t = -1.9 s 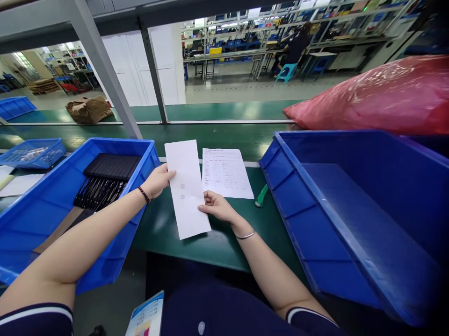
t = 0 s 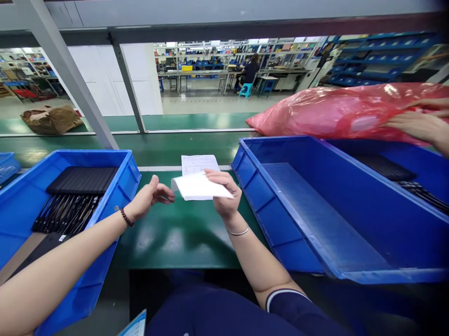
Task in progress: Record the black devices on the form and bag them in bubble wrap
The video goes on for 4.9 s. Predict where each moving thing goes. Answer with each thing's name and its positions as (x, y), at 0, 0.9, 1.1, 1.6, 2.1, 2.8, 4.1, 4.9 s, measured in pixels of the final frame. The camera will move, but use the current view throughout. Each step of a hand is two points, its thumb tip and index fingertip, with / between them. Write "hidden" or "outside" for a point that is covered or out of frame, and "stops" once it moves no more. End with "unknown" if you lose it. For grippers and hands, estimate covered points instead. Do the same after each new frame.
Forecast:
long blank white paper sheet: (200, 187) (172, 163) (174, 158) (175, 173) (176, 172) (177, 169) (176, 182) (189, 186)
left hand: (159, 176)/(172, 195) (173, 193)/(173, 182) (165, 180)/(175, 178) (175, 195)/(173, 179) (175, 193)/(172, 179) (175, 193)/(172, 180) (184, 203)/(176, 205) (188, 210)/(180, 209)
right hand: (210, 185)/(208, 181) (185, 198)/(186, 197) (183, 192)/(190, 193) (182, 189)/(189, 185) (182, 188)/(188, 185) (183, 187)/(190, 184) (175, 201)/(174, 199) (206, 196)/(211, 209)

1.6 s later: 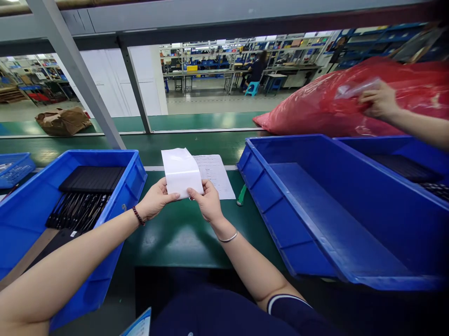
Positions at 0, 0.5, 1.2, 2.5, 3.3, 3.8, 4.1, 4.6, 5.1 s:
long blank white paper sheet: (182, 173) (182, 172) (183, 169) (182, 181) (196, 186) (196, 186) (190, 191) (194, 192) (195, 191)
left hand: (182, 195)/(179, 179) (182, 193)/(178, 179) (182, 193)/(179, 180) (190, 203)/(182, 204) (194, 209)/(187, 209) (192, 207)/(184, 211) (191, 207)/(183, 212) (194, 210)/(185, 217) (192, 207)/(183, 216)
right hand: (189, 189)/(195, 184) (189, 188)/(195, 185) (189, 187)/(196, 184) (182, 201)/(180, 199) (212, 196)/(218, 209) (215, 187)/(220, 200) (186, 198)/(185, 204) (192, 199)/(193, 211) (191, 200)/(189, 208)

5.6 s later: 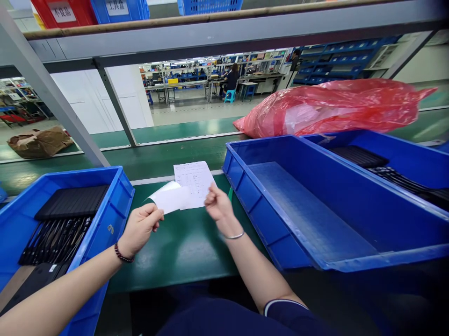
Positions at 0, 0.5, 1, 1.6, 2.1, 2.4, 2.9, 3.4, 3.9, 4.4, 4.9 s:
green utility knife: (230, 193) (230, 193) (230, 193) (230, 193) (230, 193) (230, 193) (230, 193) (230, 193) (230, 193) (230, 198) (230, 203)
long blank white paper sheet: (169, 197) (167, 201) (174, 214) (163, 258) (164, 256) (165, 255) (166, 253) (166, 256) (167, 247) (166, 213) (159, 225)
left hand: (163, 209)/(159, 221) (165, 213)/(153, 223) (175, 232)/(173, 206) (178, 229)/(175, 231) (177, 228)/(172, 233) (178, 228)/(172, 233) (178, 228)/(174, 233) (176, 225)/(172, 229) (175, 223)/(174, 228) (168, 221)/(174, 222) (176, 257)/(185, 243)
right hand: (209, 183)/(212, 193) (172, 216)/(170, 189) (179, 224)/(184, 222) (184, 231)/(181, 224) (179, 230)/(181, 228) (178, 231)/(181, 228) (178, 230)/(181, 229) (177, 228)/(179, 229) (176, 230)/(180, 226) (200, 197)/(201, 191) (234, 214)/(234, 206)

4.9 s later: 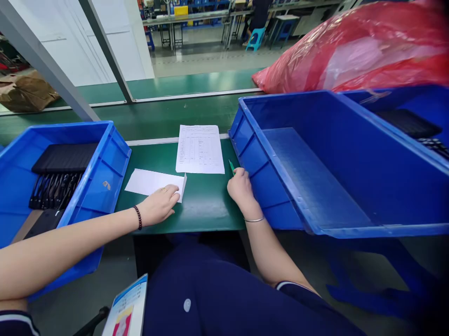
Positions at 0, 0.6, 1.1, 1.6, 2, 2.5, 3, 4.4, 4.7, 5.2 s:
green utility knife: (232, 168) (220, 192) (212, 209) (210, 212) (207, 210) (198, 197) (188, 187) (168, 169) (173, 171) (173, 171)
long blank white paper sheet: (156, 184) (161, 202) (158, 212) (157, 212) (157, 212) (157, 212) (155, 213) (141, 204) (147, 197) (153, 211)
left hand: (172, 212)/(181, 201) (185, 221)/(191, 205) (188, 212)/(187, 199) (184, 207)/(186, 197) (185, 209)/(184, 204) (185, 209)/(185, 204) (185, 208)/(185, 204) (165, 190)/(163, 183) (156, 190)/(150, 178) (153, 199)/(148, 194)
right hand: (235, 179)/(236, 171) (224, 201)/(221, 198) (226, 222)/(217, 212) (223, 223)/(213, 215) (221, 221)/(211, 212) (210, 208)/(201, 201) (200, 195)/(193, 190) (170, 175)/(167, 170) (173, 189)/(175, 182) (181, 188)/(182, 177)

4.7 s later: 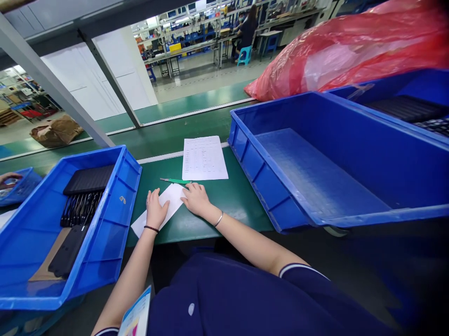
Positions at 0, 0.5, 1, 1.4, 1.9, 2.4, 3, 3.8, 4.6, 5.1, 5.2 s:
long blank white paper sheet: (159, 209) (165, 222) (174, 221) (180, 227) (180, 228) (181, 226) (182, 229) (184, 229) (186, 235) stops
left hand: (166, 201)/(160, 191) (164, 210)/(159, 206) (164, 204)/(164, 201) (160, 199)/(167, 201) (167, 206)/(169, 205) (169, 206)/(168, 204) (170, 208)/(168, 205) (174, 211)/(174, 207) stops
right hand: (181, 199)/(183, 192) (189, 198)/(188, 188) (180, 200)/(179, 195) (183, 199)/(180, 197) (185, 194)/(178, 197) (181, 198)/(180, 198) (181, 200)/(182, 199) (184, 202)/(182, 200) (185, 203)/(183, 202) (176, 207)/(180, 208) (177, 207)/(182, 207)

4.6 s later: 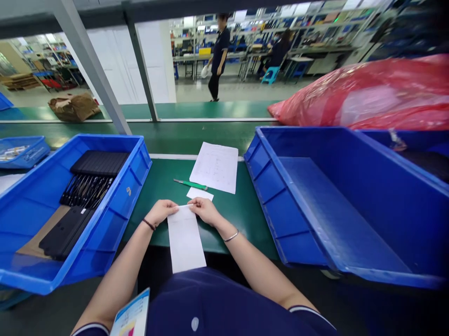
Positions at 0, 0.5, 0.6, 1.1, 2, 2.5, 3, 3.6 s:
green utility knife: (193, 184) (193, 184) (193, 184) (193, 184) (193, 184) (194, 182) (212, 227) (208, 224)
long blank white paper sheet: (185, 239) (186, 241) (186, 239) (182, 238) (164, 216) stops
left hand: (180, 208)/(178, 209) (183, 209)/(181, 211) (181, 209)/(181, 211) (175, 207)/(171, 210) (176, 197)/(176, 191) (183, 218)/(177, 199) (180, 213)/(176, 200) (182, 215)/(179, 201)
right hand: (191, 206)/(188, 205) (182, 209)/(186, 210) (182, 209)/(187, 211) (192, 212)/(197, 214) (194, 193)/(195, 195) (201, 188)/(201, 185) (223, 235)/(222, 232) (218, 233)/(215, 227)

